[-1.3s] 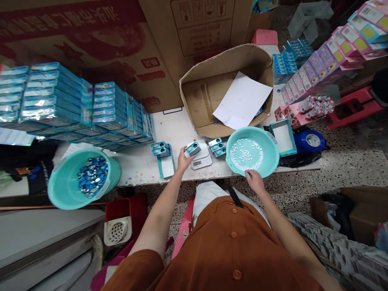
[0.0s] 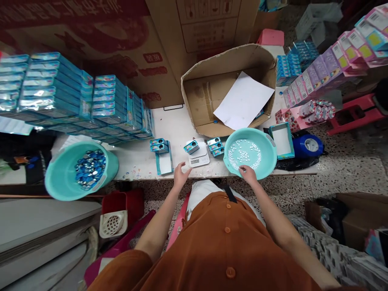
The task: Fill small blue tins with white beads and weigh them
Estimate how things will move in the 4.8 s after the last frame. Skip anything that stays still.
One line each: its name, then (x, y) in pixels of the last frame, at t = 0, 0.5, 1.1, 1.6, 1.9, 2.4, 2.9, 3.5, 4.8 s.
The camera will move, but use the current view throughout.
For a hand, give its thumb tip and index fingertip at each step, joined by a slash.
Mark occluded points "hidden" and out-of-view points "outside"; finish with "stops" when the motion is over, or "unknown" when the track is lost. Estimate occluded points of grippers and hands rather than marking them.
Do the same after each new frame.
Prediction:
left hand: (191, 169)/(186, 163) (184, 187)/(179, 183) (184, 177)/(179, 173) (181, 159)/(178, 154) (176, 161)/(174, 156) (173, 161)/(172, 156) (172, 161)/(170, 156) (175, 161)/(173, 157) (183, 151)/(182, 145)
right hand: (240, 169)/(238, 169) (231, 159)/(229, 157) (233, 155)/(234, 154) (197, 144)/(197, 144) (195, 144)/(194, 144) (194, 145)/(194, 144) (196, 144)/(195, 143) (198, 145)/(197, 145) (231, 161)/(231, 161)

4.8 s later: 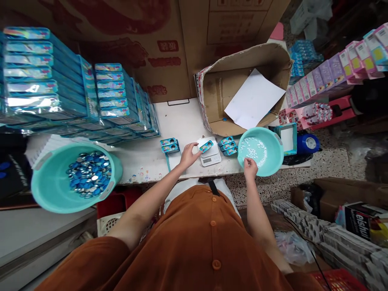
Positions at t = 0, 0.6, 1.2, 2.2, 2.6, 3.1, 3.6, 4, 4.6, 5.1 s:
small blue tin: (206, 147) (206, 147) (206, 147) (206, 146) (204, 152) (172, 156) (174, 155) stops
left hand: (201, 151)/(199, 145) (195, 162)/(191, 157) (203, 157)/(199, 152) (205, 152)/(202, 144) (202, 156)/(204, 150) (171, 160)/(171, 153) (171, 159)/(170, 152) (177, 156)/(173, 144) (221, 162)/(219, 154) (230, 158)/(231, 156)
right hand: (246, 160)/(245, 159) (242, 154)/(240, 152) (230, 146)/(229, 145) (240, 160)/(239, 159) (240, 164)/(239, 163) (235, 161)/(234, 160) (242, 166)/(240, 165) (246, 167)/(244, 166) (257, 166)/(254, 166) (266, 170)/(262, 169)

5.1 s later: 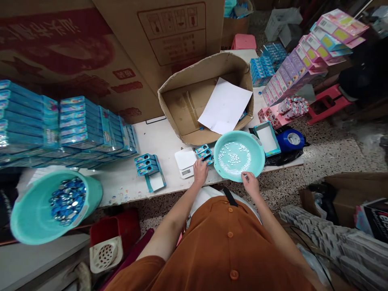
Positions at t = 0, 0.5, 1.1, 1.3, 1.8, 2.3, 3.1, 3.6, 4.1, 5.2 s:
small blue tin: (209, 161) (201, 171) (182, 158) stops
left hand: (207, 167)/(207, 165) (199, 177)/(198, 169) (182, 162)/(178, 156) (184, 164)/(173, 156) (183, 202)/(175, 198) (179, 206)/(171, 205) (175, 210)/(172, 208) (173, 220)/(170, 219) (173, 217)/(170, 215) (172, 214)/(168, 212)
right hand: (243, 175)/(241, 175) (242, 173)/(240, 173) (243, 173)/(242, 174) (243, 173)/(241, 173) (236, 168)/(240, 159) (230, 159)/(230, 157) (232, 162)/(230, 161) (232, 162)/(232, 160) (234, 163)/(233, 162) (233, 167)/(232, 162)

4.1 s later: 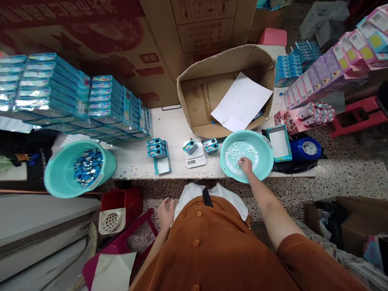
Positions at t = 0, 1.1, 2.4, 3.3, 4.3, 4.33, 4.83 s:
left hand: (172, 201)/(170, 199) (172, 198)/(169, 196) (174, 194)/(170, 192) (175, 188)/(175, 189) (152, 193)/(155, 193) (151, 194)/(154, 194) (144, 199)/(146, 199)
right hand: (240, 163)/(239, 162) (238, 166)/(238, 161) (239, 160)/(240, 159) (241, 160)/(240, 161) (198, 144)/(196, 143) (198, 144)/(196, 143) (194, 144)/(191, 143)

